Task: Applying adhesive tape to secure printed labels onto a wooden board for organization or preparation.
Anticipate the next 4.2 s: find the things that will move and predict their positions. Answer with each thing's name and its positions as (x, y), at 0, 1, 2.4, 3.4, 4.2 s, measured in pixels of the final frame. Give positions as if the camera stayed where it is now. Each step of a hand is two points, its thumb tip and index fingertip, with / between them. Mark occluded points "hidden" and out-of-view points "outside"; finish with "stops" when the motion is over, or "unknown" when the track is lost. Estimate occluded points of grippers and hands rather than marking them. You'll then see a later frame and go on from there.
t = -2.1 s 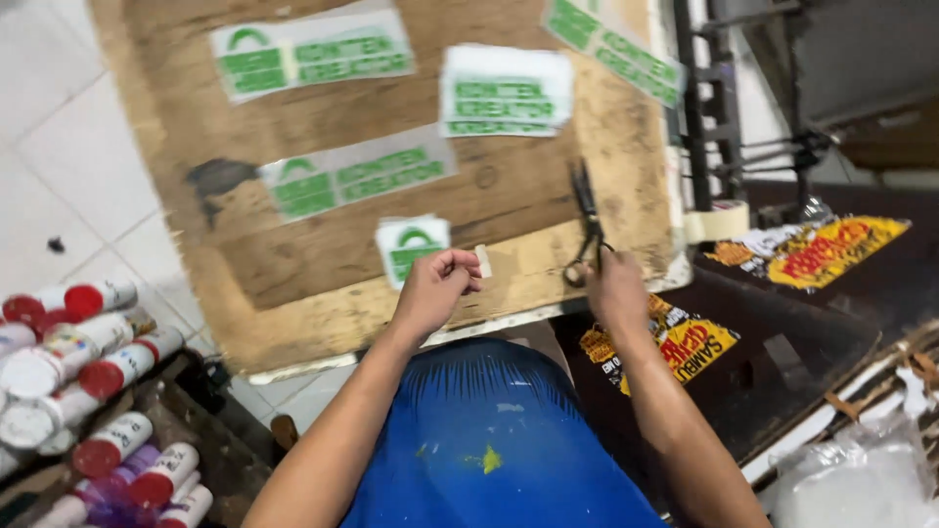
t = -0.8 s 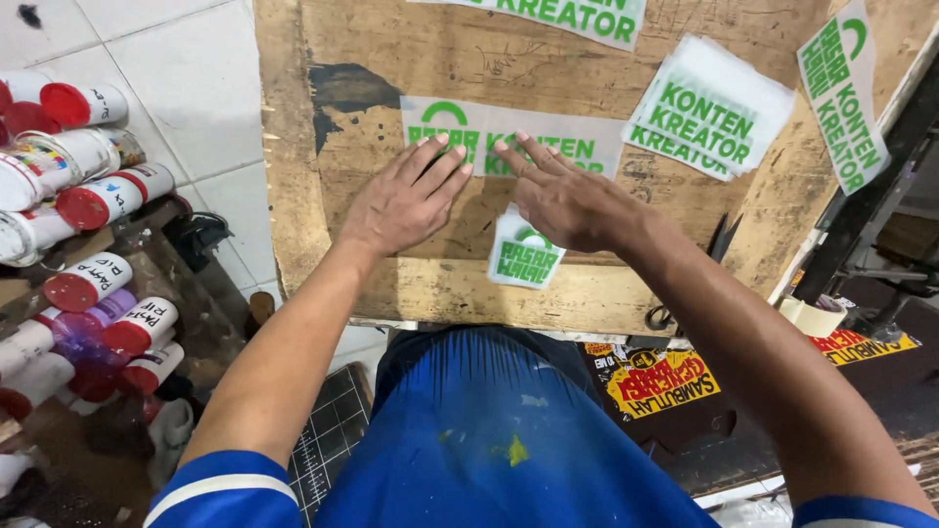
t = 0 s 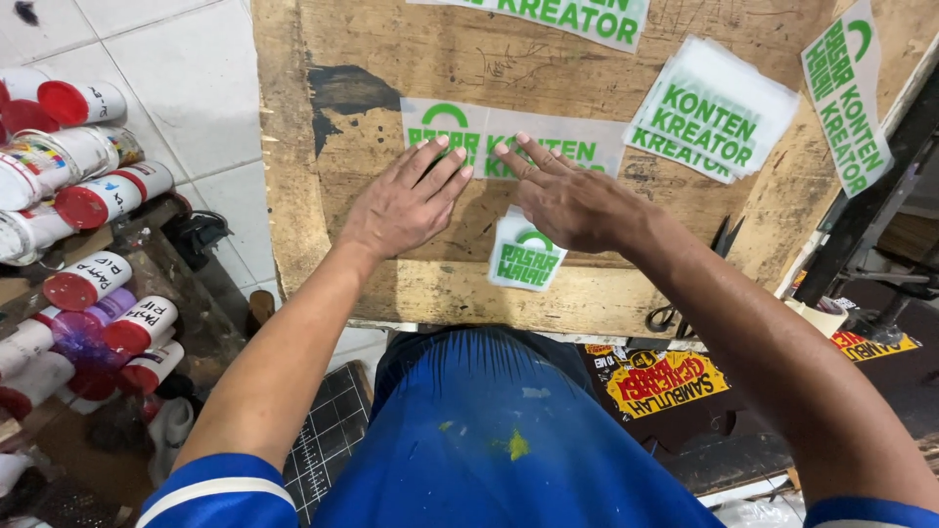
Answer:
right hand: (524, 212)/(532, 200) (525, 212)/(533, 202) (494, 130)/(503, 138) (479, 139)/(491, 137) (472, 151)/(492, 127)

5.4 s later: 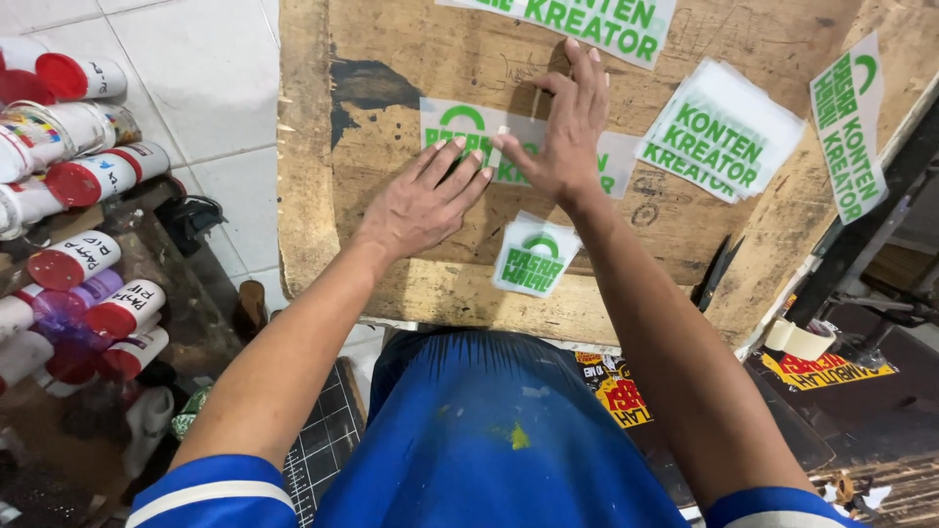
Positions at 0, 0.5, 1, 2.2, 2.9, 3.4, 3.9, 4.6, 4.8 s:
small strip of masking tape: (497, 148) (497, 156) (497, 163) outside stops
Pasar Halal logo label: (459, 136) (457, 154) (457, 163) outside stops
Konten Kreator text label: (568, 158) (567, 161) (560, 164) (598, 10) stops
Pasar Halal logo label: (534, 258) (534, 258) (534, 258) (534, 258) (550, 269) (552, 266) (438, 140) stops
Konten Kreator text label: (722, 131) (722, 131) (722, 131) (722, 131) (733, 143) (751, 172) (557, 175) (551, 164) (550, 166)
left hand: (463, 204)/(487, 171) (463, 203)/(478, 172) (418, 187)/(386, 137) (425, 185)/(392, 138) (545, 290)/(546, 256) (554, 290)/(554, 269) (425, 158)/(413, 124) (457, 228)/(460, 175) (456, 226)/(459, 173)
right hand: (495, 133)/(535, 85) (489, 175)/(524, 73) (544, 189)/(565, 131) (625, 184)/(646, 140) (753, 161)/(786, 137) (774, 204)/(790, 186) (595, 187)/(604, 159) (523, 232)/(532, 181) (526, 234)/(533, 182)

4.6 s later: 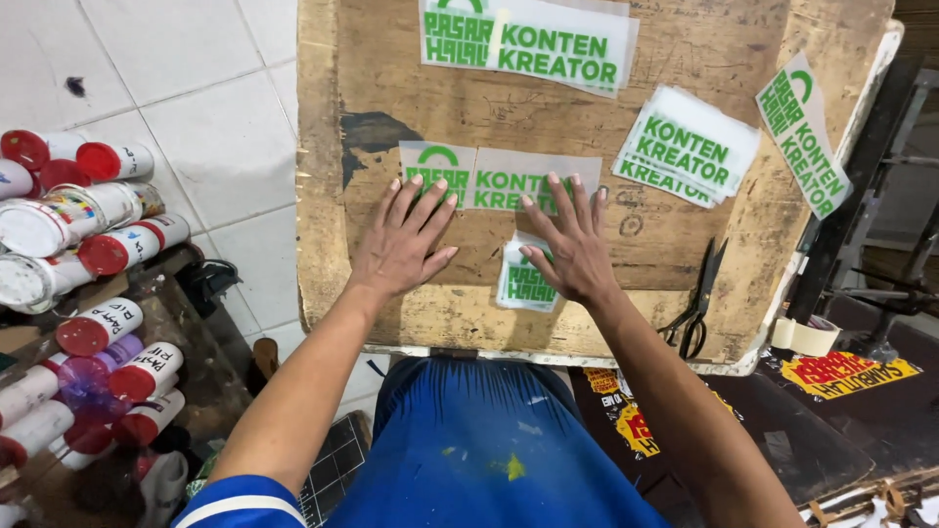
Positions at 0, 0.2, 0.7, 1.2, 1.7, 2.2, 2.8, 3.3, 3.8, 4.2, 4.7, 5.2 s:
left hand: (458, 247)/(457, 198) (457, 245)/(455, 196) (457, 246)/(457, 196) (456, 248)/(456, 196) (457, 248)/(457, 195) (455, 247)/(457, 195) (455, 248)/(456, 196) (456, 248)/(456, 196) (456, 248)/(456, 196) (456, 248)/(456, 196) (461, 232)/(449, 185) (571, 323)/(569, 292)

